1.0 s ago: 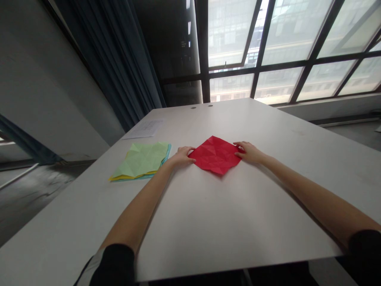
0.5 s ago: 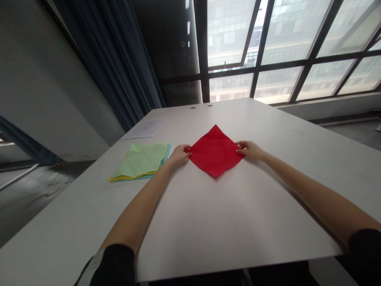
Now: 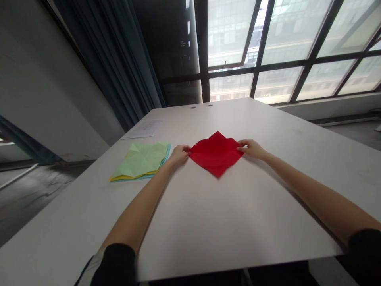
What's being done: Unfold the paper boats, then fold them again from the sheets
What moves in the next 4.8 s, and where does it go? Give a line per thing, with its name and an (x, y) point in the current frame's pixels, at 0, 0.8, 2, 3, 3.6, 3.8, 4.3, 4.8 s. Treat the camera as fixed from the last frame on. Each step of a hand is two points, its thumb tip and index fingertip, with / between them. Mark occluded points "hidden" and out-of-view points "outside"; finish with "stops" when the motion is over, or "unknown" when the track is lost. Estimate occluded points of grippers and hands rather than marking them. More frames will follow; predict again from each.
red origami paper: (216, 153) (219, 161) (217, 160) (220, 160) (222, 157) (223, 158) (225, 156) (218, 149)
left hand: (189, 153)/(193, 152) (212, 158)/(211, 152) (205, 169)/(197, 152) (202, 165)/(198, 145) (207, 156)/(192, 138) (204, 159)/(205, 145) (206, 151)/(208, 147) (205, 149)/(206, 145)
right hand: (238, 148)/(234, 148) (226, 157)/(221, 154) (231, 165)/(224, 153) (230, 144)/(231, 149) (236, 137)/(236, 140) (235, 142)/(240, 135) (238, 142)/(239, 140) (235, 143)/(233, 140)

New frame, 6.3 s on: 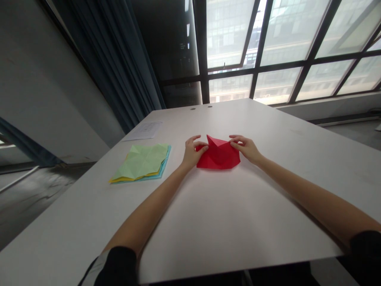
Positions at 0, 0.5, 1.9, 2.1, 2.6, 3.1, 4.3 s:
red origami paper: (218, 154) (225, 157) (215, 155) (215, 156) (214, 157) (212, 156) (211, 159)
left hand: (207, 147)/(207, 145) (216, 153)/(215, 154) (211, 148)/(211, 144) (212, 148)/(210, 146) (211, 147)/(209, 147) (209, 146)/(208, 145) (207, 146)/(207, 144)
right hand: (231, 144)/(230, 143) (229, 146)/(227, 147) (222, 162)/(217, 146) (224, 157)/(218, 146) (227, 153)/(221, 152) (223, 154)/(221, 150) (224, 158)/(221, 160)

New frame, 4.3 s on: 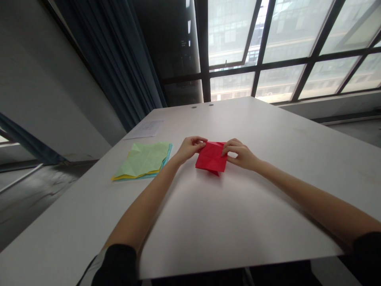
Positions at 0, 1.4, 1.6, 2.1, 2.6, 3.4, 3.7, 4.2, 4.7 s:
red origami paper: (212, 157) (216, 160) (215, 161) (214, 156) (213, 153) (218, 154) (222, 160) (219, 155) (220, 158)
left hand: (208, 144)/(208, 142) (211, 147)/(212, 140) (211, 146)/(211, 143) (209, 144)/(209, 142) (207, 141)/(206, 138) (205, 151)/(207, 146) (210, 157)/(213, 153) (219, 164)/(219, 166) (220, 164)/(221, 157)
right hand: (225, 155)/(222, 158) (229, 153)/(222, 148) (227, 161)/(217, 149) (223, 156)/(221, 148) (223, 158)/(220, 143) (226, 152)/(226, 144) (228, 156)/(226, 145) (230, 153)/(227, 149) (227, 158)/(225, 158)

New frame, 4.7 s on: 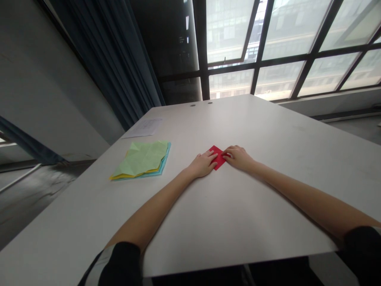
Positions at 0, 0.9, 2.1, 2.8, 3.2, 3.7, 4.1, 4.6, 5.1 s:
red origami paper: (217, 156) (216, 154) (216, 155) (217, 154) (217, 154) (216, 154) (219, 149) (217, 141) (219, 145)
left hand: (217, 162)/(218, 155) (206, 155)/(206, 150) (207, 157)/(206, 151) (205, 159)/(212, 160) (209, 160)/(217, 161) (202, 153)/(204, 156) (211, 153)/(209, 152) (210, 149)/(204, 144) (203, 151)/(204, 146)
right hand: (224, 156)/(222, 156) (228, 153)/(226, 150) (225, 158)/(226, 156) (225, 157)/(225, 155) (228, 160)/(220, 163) (229, 163)/(222, 165) (221, 160)/(223, 157) (222, 152)/(228, 139) (229, 150)/(226, 150)

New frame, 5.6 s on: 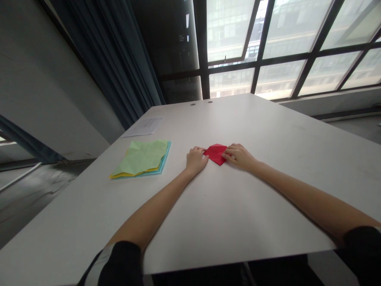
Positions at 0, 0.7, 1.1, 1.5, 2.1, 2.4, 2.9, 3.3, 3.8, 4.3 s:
red origami paper: (217, 153) (219, 155) (217, 156) (216, 155) (219, 158) (218, 158) (217, 158) (217, 161) (217, 151) (219, 149)
left hand: (208, 155)/(207, 151) (206, 156)/(207, 154) (210, 156)/(208, 156) (211, 157)/(208, 151) (209, 159)/(213, 158) (209, 159)/(213, 159) (212, 157)/(212, 157) (216, 158)/(213, 152) (217, 152)/(218, 147) (220, 150)/(217, 143)
right hand: (224, 156)/(224, 158) (232, 152)/(227, 151) (227, 156)/(223, 156) (222, 161)/(220, 156) (222, 161)/(219, 153) (221, 165)/(220, 164) (222, 168)/(219, 166) (223, 167)/(220, 167) (222, 155)/(217, 150) (220, 154)/(218, 145)

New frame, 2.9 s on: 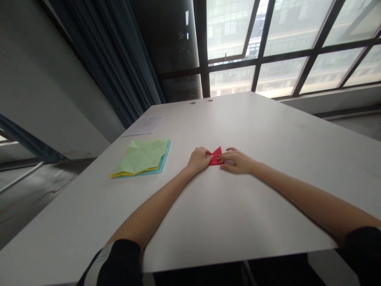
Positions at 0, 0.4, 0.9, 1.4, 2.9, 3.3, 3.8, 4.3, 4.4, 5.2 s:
red origami paper: (217, 156) (216, 160) (217, 150) (219, 148) (218, 151) (221, 154) stops
left hand: (212, 156)/(212, 156) (216, 157)/(213, 150) (216, 151)/(217, 146) (219, 149)/(217, 142) (215, 154)/(214, 147) (214, 155)/(215, 149) (216, 155)/(218, 149) stops
right hand: (222, 167)/(219, 165) (223, 165)/(220, 165) (222, 154)/(217, 149) (220, 153)/(217, 144) (222, 153)/(217, 147) (226, 152)/(220, 146) (226, 151)/(221, 144) (228, 152)/(220, 144) (228, 153)/(218, 145) (224, 153)/(222, 146)

